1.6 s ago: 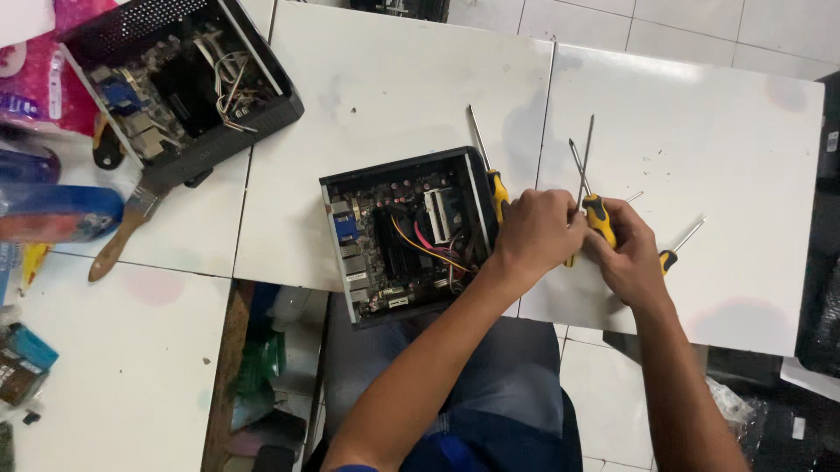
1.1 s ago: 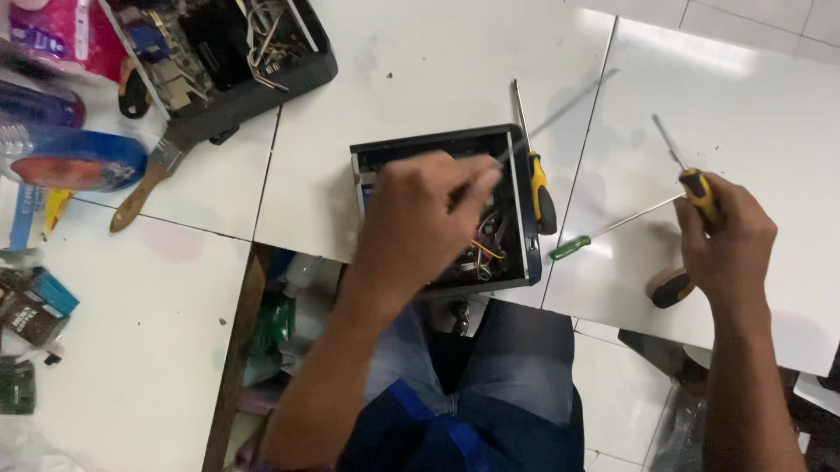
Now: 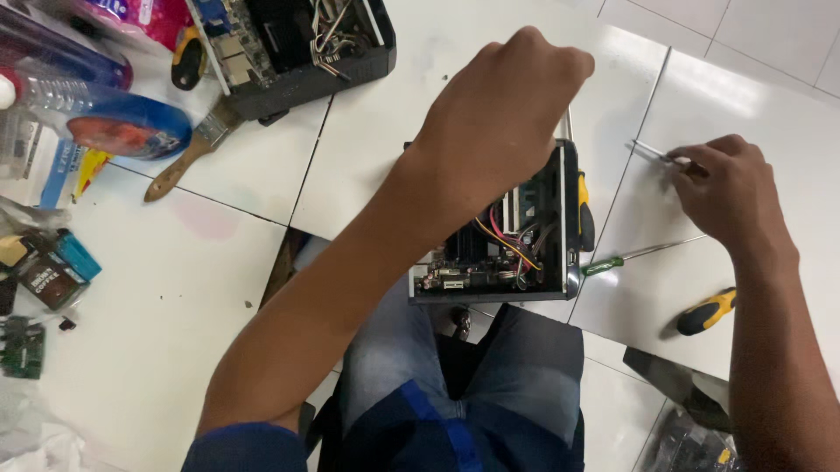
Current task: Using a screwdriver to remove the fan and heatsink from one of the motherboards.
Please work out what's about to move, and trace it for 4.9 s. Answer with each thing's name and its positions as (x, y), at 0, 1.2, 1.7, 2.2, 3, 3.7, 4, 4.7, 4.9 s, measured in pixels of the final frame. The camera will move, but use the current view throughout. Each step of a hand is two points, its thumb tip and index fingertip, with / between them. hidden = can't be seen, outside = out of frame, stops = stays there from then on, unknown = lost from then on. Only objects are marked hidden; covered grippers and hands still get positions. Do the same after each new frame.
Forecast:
long thin screwdriver with small yellow handle: hidden hidden hidden hidden (609, 127) (590, 146) (598, 145) stops
yellow and black screwdriver with shorter shaft: (672, 160) (662, 178) (660, 182) (658, 183) (679, 194) stops
left hand: (509, 107)/(546, 106) (518, 112)/(610, 38) (537, 119)/(624, 40) (556, 115)/(646, 72) (621, 148)/(623, 126) (544, 150)/(500, 159) (546, 153)/(500, 159) (544, 149)/(501, 152) (551, 156)/(515, 150)
right hand: (682, 173)/(669, 156) (658, 185)/(662, 172) (656, 188)/(658, 182) (654, 188)/(655, 181) (700, 148)/(712, 119) (601, 132)/(643, 153) (607, 142)/(663, 135) (632, 163)/(649, 140) (604, 152)/(644, 192)

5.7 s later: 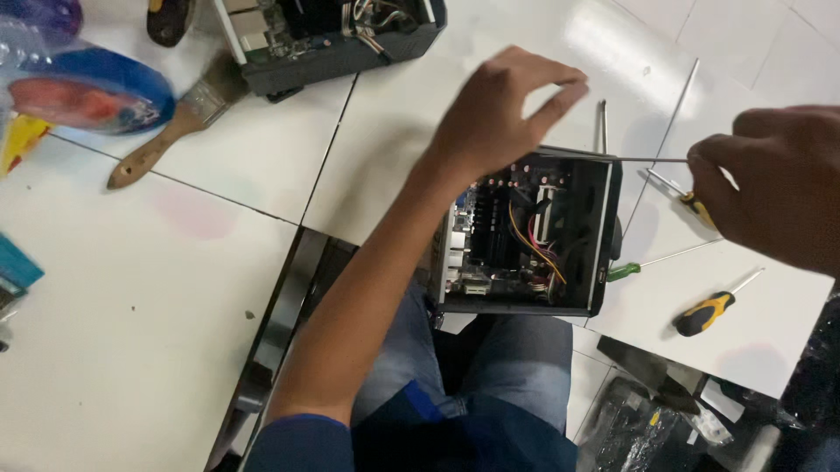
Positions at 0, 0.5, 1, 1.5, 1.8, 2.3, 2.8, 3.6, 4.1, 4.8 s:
long thin screwdriver with small yellow handle: (669, 161) (588, 201) (546, 183) (529, 185) (510, 183) (514, 178) (478, 171) (458, 138) (443, 161) (428, 143)
left hand: (582, 93)/(583, 80) (486, 128)/(502, 132) (483, 133)/(501, 136) (483, 135)/(501, 139) (480, 136)/(500, 139) (483, 135)/(503, 138) (484, 135)/(504, 138) (485, 142)/(502, 147) (484, 139)/(500, 145) (491, 148)/(505, 147)
right hand: (693, 151)/(715, 183) (589, 163)/(584, 173) (586, 154)/(584, 160) (583, 150)/(582, 159) (584, 140)/(585, 164) (581, 146)/(596, 155) (581, 146)/(597, 147) (563, 125)/(594, 127) (602, 148)/(583, 145) (543, 134)/(602, 146)

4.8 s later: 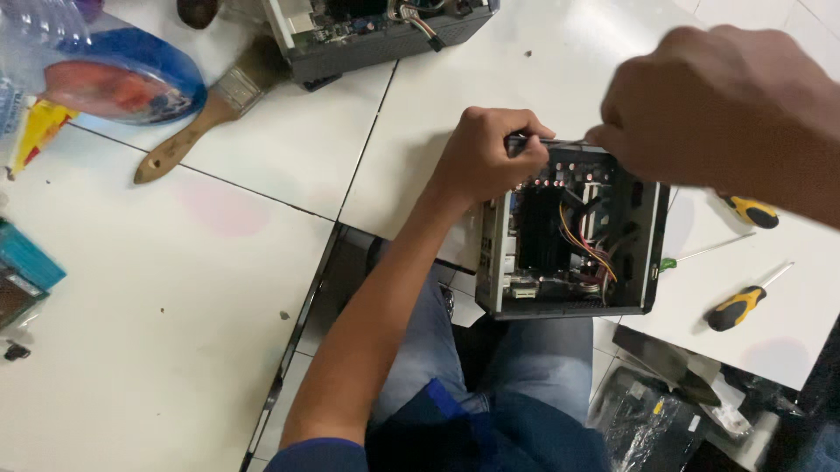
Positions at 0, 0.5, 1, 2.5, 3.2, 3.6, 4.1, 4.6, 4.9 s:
open black mini PC case with red and yellow wires: (571, 228) (582, 222) (594, 219) (583, 224) (575, 222) (575, 223) (574, 223) (569, 223) (588, 213)
long thin screwdriver with small yellow handle: (580, 142) (720, 141) (674, 226) stops
large yellow and black screwdriver: (654, 108) (654, 108) (654, 108) (628, 170) (619, 164) (617, 165) (604, 151) stops
left hand: (538, 143)/(550, 142) (540, 127)/(543, 135) (549, 120)/(540, 136) (549, 122)/(537, 137) (542, 125)/(532, 138) (541, 125)/(531, 140) (537, 127)/(532, 140) (535, 132)/(529, 143) (538, 134)/(531, 143)
right hand: (592, 128)/(653, 141) (735, 180)/(725, 156) (670, 198)/(680, 174) (652, 185)/(656, 166) (639, 170)/(642, 153) (641, 175)/(640, 157) (610, 156)/(637, 141) (605, 162)/(633, 141) (623, 157)/(628, 126)

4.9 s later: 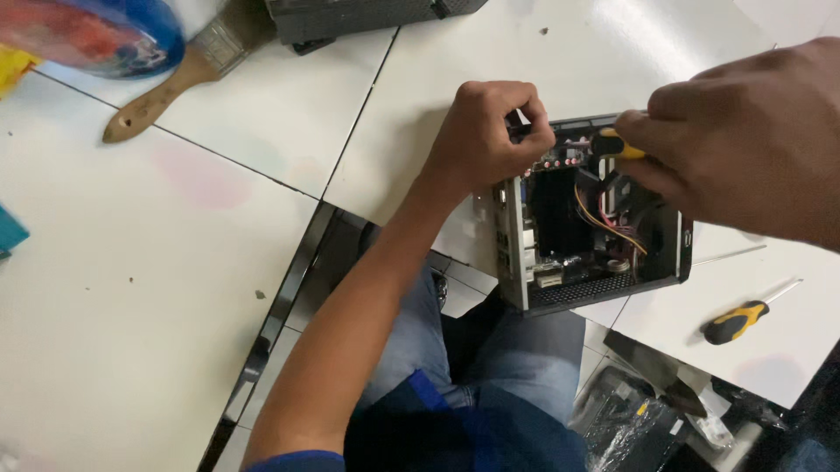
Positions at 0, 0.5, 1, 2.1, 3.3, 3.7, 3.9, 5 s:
open black mini PC case with red and yellow wires: (587, 212) (599, 211) (587, 223) (577, 228) (677, 267) (593, 227) (598, 227) (609, 229)
large yellow and black screwdriver: (608, 143) (603, 143) (597, 138) hidden (706, 140) (745, 199) (732, 149) (729, 172)
left hand: (540, 123)/(533, 132) (566, 125)/(560, 128) (578, 133)/(570, 137) (575, 99)/(573, 132) (787, 187)/(744, 136) (825, 231)/(712, 210) (797, 159)/(728, 178) (739, 202)/(772, 164)
right hand: (631, 155)/(640, 122) (644, 150)/(632, 121) (667, 111)/(671, 141) (655, 165)/(621, 173) unknown

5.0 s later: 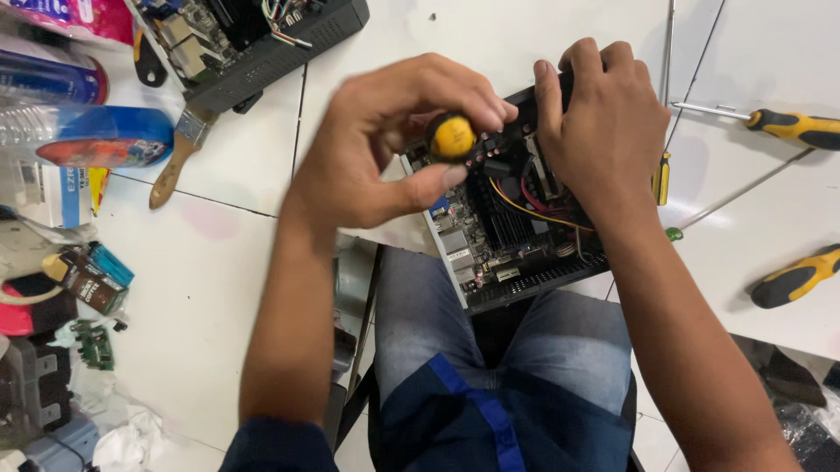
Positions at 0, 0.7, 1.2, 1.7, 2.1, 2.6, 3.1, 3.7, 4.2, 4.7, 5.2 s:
large yellow and black screwdriver: (450, 139) (432, 122) (368, 148) (383, 110) (415, 100) (368, 157) (407, 101) (401, 102) (388, 106) (390, 110) (421, 101)
left hand: (462, 167)/(490, 120) (486, 138)/(451, 154) (415, 131)/(411, 154) (423, 116)/(433, 138) (457, 137)/(447, 155) (405, 141)/(418, 161) (404, 117)/(405, 77) (452, 124)/(458, 101) (467, 125)/(421, 44) (483, 125)/(415, 83) (468, 130)/(408, 71)

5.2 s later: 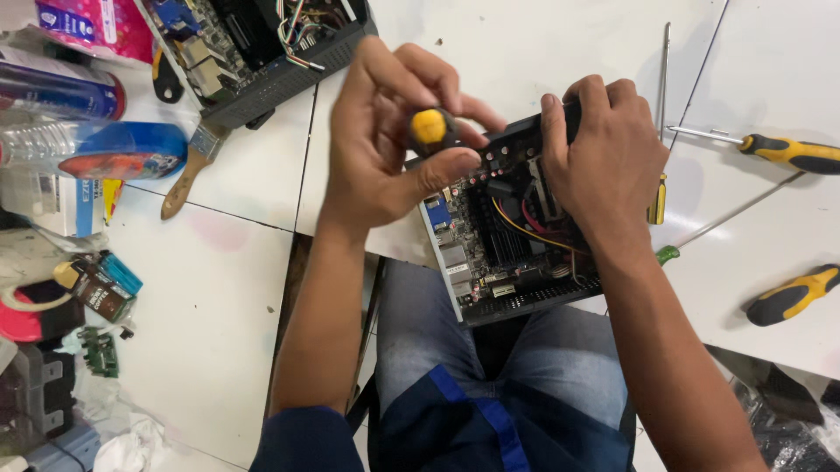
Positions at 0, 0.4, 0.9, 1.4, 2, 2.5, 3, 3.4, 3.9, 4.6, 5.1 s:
large yellow and black screwdriver: (432, 132) (427, 144) (410, 150) (424, 139) (438, 122) (420, 141) (403, 138) (443, 123) (375, 127) (255, 212) (334, 221)
left hand: (475, 160)/(420, 106) (445, 146)/(498, 114) (484, 163)/(482, 143) (482, 159)/(417, 102) (441, 135)/(468, 98) (499, 163)/(413, 112) (486, 174)/(454, 147) (482, 135)/(459, 104) (411, 85)/(353, 92) (128, 176)/(109, 197) (371, 184)/(360, 204)
right hand: (550, 97)/(573, 105) (550, 97)/(572, 105) (550, 97)/(573, 104) (551, 97)/(574, 105) (549, 97)/(572, 104) (549, 97)/(572, 104) (546, 98)/(571, 106) (545, 97)/(569, 103) (545, 99)/(571, 105) (477, 167)/(485, 185) (462, 172)/(472, 182)

